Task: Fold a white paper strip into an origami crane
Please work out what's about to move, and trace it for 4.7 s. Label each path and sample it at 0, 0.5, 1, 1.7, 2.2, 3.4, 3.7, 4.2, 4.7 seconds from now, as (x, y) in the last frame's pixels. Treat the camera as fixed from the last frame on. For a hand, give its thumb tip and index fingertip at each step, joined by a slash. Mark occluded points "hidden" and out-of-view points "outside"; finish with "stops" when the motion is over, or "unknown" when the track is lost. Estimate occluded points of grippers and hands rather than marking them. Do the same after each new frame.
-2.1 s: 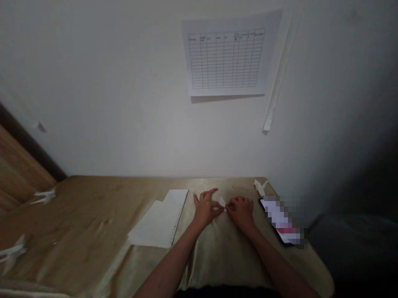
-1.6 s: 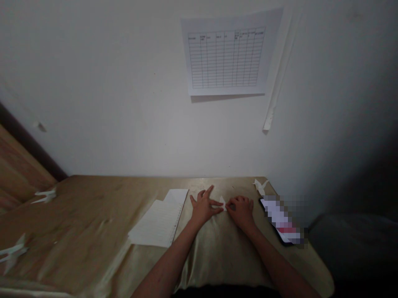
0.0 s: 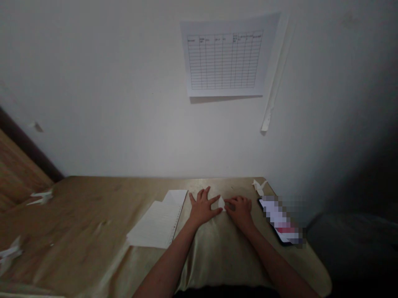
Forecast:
left hand: (223, 211)/(221, 196) (222, 211)/(220, 201) (219, 208)/(219, 207) (218, 210)/(220, 208) stops
right hand: (227, 206)/(225, 201) (228, 206)/(226, 203) (226, 207)/(225, 206) (227, 209)/(222, 212) (226, 209)/(222, 213) (227, 215)/(223, 212) (224, 211)/(225, 212) stops

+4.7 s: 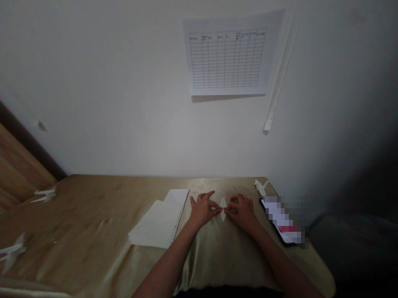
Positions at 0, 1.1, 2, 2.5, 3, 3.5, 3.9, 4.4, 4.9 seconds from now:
left hand: (220, 212)/(221, 210) (218, 208)/(219, 205) (212, 200)/(212, 191) (218, 207)/(218, 206) (220, 211)/(221, 205) (222, 213)/(221, 205) (222, 212)/(222, 207) stops
right hand: (226, 210)/(227, 212) (227, 208)/(225, 206) (226, 208)/(226, 208) (229, 208)/(223, 208) (228, 208)/(222, 207) (229, 209)/(225, 204) (229, 208)/(227, 205) stops

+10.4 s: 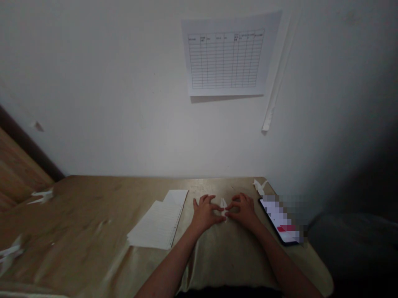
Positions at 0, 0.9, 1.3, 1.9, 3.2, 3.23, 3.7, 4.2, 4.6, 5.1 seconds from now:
white folded origami paper: (224, 208) (223, 208) (224, 207) (226, 199) (225, 204) (225, 204) (226, 209) (225, 210) (224, 213) (223, 215)
left hand: (225, 221)/(223, 211) (224, 216)/(221, 202) (223, 214)/(221, 200) (223, 206)/(224, 198) (224, 207)/(224, 205) stops
right hand: (227, 212)/(227, 210) (229, 208)/(225, 204) (228, 207)/(228, 206) (228, 202)/(228, 201) (226, 203)/(225, 204) (226, 203)/(225, 204) (228, 205)/(227, 205) stops

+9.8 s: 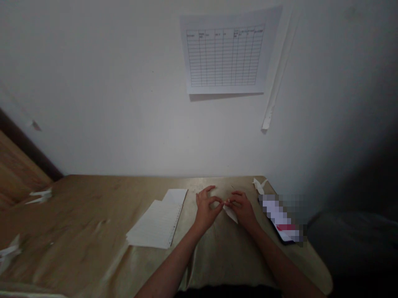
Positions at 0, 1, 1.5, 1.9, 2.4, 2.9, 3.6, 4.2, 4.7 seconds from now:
white folded origami paper: (230, 212) (230, 211) (229, 211) (223, 197) (223, 198) (224, 203) (223, 206) (222, 207) (222, 209)
left hand: (223, 204)/(223, 203) (223, 203)/(223, 202) (222, 203)/(220, 204) (214, 197)/(215, 199) (219, 200)/(219, 200) (214, 200)/(216, 197) (216, 203)/(216, 204) (218, 207)/(218, 207) (217, 209)/(217, 209)

